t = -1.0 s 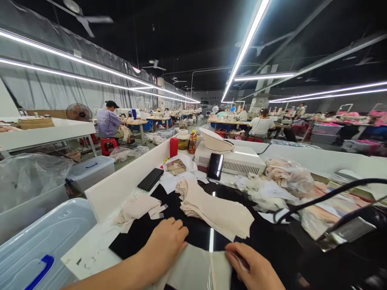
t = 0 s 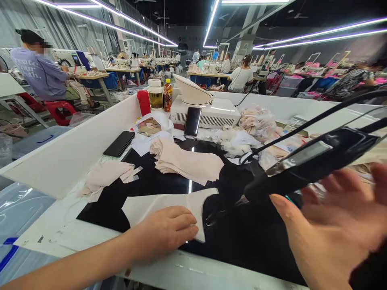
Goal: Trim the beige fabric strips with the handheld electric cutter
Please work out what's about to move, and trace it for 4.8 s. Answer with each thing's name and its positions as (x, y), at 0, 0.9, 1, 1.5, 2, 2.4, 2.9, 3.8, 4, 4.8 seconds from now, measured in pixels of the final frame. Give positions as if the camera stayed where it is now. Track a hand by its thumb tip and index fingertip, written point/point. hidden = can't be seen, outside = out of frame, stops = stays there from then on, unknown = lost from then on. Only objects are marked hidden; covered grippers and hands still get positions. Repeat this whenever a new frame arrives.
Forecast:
black handheld electric cutter: (305, 168) (299, 216) (298, 216) (288, 212) (285, 213) (285, 213) (281, 212) stops
left hand: (190, 230)/(198, 231) (197, 235)/(199, 242) (197, 236)/(200, 242) (201, 235)/(203, 242) (202, 230)/(199, 231) (201, 234)/(202, 241) (199, 235)/(207, 238) stops

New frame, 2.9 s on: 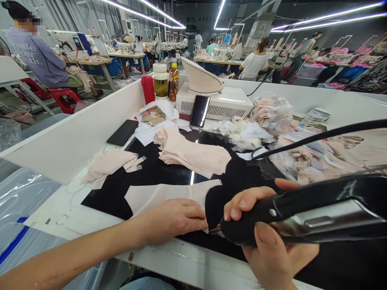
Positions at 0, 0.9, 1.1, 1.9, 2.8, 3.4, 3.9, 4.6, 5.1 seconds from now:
black handheld electric cutter: (308, 214) (307, 215) (306, 211) (305, 212) (327, 176) (307, 172) stops
single beige fabric piece: (168, 201) (168, 201) (168, 201) (168, 201) (163, 210) (160, 211) stops
left hand: (201, 226)/(210, 230) (201, 230)/(209, 231) (203, 229)/(209, 230) (202, 229)/(211, 229) (203, 221)/(213, 222) (214, 217)/(220, 206) (211, 216)/(218, 205) stops
right hand: (256, 213)/(279, 183) (260, 213)/(285, 182) (257, 211)/(282, 181) (251, 209)/(275, 182) (269, 171)/(299, 161) (254, 173)/(279, 170) (255, 172)/(284, 160) (257, 171)/(281, 169) (258, 172)/(283, 167)

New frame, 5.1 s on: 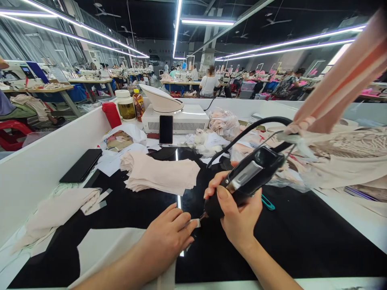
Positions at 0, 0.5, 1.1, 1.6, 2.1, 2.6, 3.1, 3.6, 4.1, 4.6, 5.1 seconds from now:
black handheld electric cutter: (244, 179) (243, 184) (245, 181) (250, 183) (250, 182) (234, 181) (244, 180) (251, 185) (248, 188) (248, 187) (267, 204)
single beige fabric piece: (134, 252) (134, 253) (134, 253) (135, 250) (137, 249) (138, 249) (138, 248) (137, 248) (137, 249) (137, 249) (144, 243)
left hand: (193, 237)/(198, 223) (194, 236)/(198, 223) (192, 239)/(198, 227) (184, 240)/(188, 236) (185, 242)/(189, 237) (185, 240)/(190, 235) (185, 241)/(190, 237) (185, 240)/(190, 237) (185, 240)/(191, 237) (183, 240)/(190, 235) (153, 251)/(178, 230)
right hand: (214, 184)/(231, 176) (215, 189)/(230, 182) (213, 189)/(232, 176) (217, 188)/(236, 172) (217, 187)/(237, 171) (204, 187)/(222, 169) (213, 183)/(229, 169) (217, 189)/(232, 173) (215, 193)/(231, 175) (216, 192)/(233, 176) (222, 207)/(245, 187)

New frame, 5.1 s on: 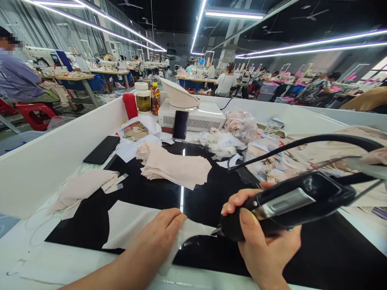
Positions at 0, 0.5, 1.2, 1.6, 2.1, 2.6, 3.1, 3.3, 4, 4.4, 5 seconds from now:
black handheld electric cutter: (287, 206) (299, 222) (304, 231) (304, 231) (302, 225) (306, 231) (306, 231) (309, 234) (302, 240) (289, 211) (276, 206)
left hand: (161, 235)/(186, 220) (167, 229)/(186, 223) (184, 241)/(190, 227) (194, 268)/(198, 232) (194, 272)/(198, 236) (196, 266)/(198, 240) (190, 255)/(199, 240) (197, 265)/(203, 239) (201, 275)/(204, 245) (202, 276)/(204, 245) (207, 275)/(204, 245)
right hand: (238, 203)/(264, 187) (242, 217)/(271, 198) (242, 221)/(274, 206) (243, 223)/(274, 205) (245, 219)/(274, 202) (246, 223)/(274, 205) (244, 224)/(273, 205) (247, 224)/(274, 206) (247, 231)/(275, 209) (240, 208)/(262, 191) (229, 204)/(251, 188)

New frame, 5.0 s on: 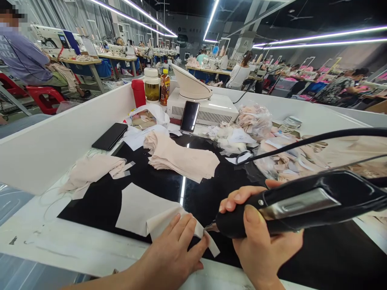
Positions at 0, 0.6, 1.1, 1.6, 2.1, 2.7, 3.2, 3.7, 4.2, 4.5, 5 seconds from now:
black handheld electric cutter: (296, 206) (282, 197) (289, 211) (288, 223) (274, 209) (268, 197) (261, 186) (258, 186) stops
left hand: (206, 263)/(206, 235) (203, 265)/(207, 237) (197, 247)/(196, 231) (197, 262)/(196, 235) (194, 267)/(195, 234) (196, 272)/(197, 236) (193, 273)/(198, 237) stops
right hand: (242, 200)/(268, 185) (233, 191)/(259, 180) (237, 207)/(262, 187) (239, 215)/(265, 194) (232, 204)/(259, 185) (226, 194)/(250, 175) (222, 187)/(245, 170) (217, 186)/(238, 171) stops

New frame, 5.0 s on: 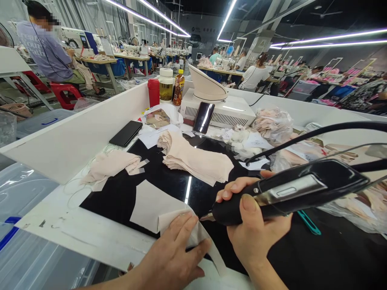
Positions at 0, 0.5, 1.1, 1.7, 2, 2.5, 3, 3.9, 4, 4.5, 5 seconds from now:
black handheld electric cutter: (287, 193) (286, 195) (283, 195) (282, 194) (298, 195) (323, 223) (311, 231) (311, 231) (308, 230) (295, 228) (279, 207)
single beige fabric piece: (166, 213) (166, 213) (164, 213) (165, 212) (165, 212) (163, 206) (162, 208) (162, 211) stops
left hand: (199, 277)/(207, 240) (199, 277)/(207, 240) (197, 277)/(205, 240) (198, 276)/(205, 241) (186, 245)/(199, 231) (181, 213)/(186, 203) (183, 215)/(187, 201) (196, 243)/(202, 239) (193, 241)/(201, 238) (190, 242)/(200, 236) (195, 243)/(201, 236)
right hand: (239, 190)/(264, 176) (237, 191)/(262, 176) (234, 190)/(261, 175) (231, 189)/(257, 177) (244, 190)/(269, 175) (275, 217)/(291, 192) (259, 227)/(278, 201) (258, 225)/(279, 200) (258, 225)/(278, 199) (258, 217)/(281, 194) (243, 199)/(267, 180)

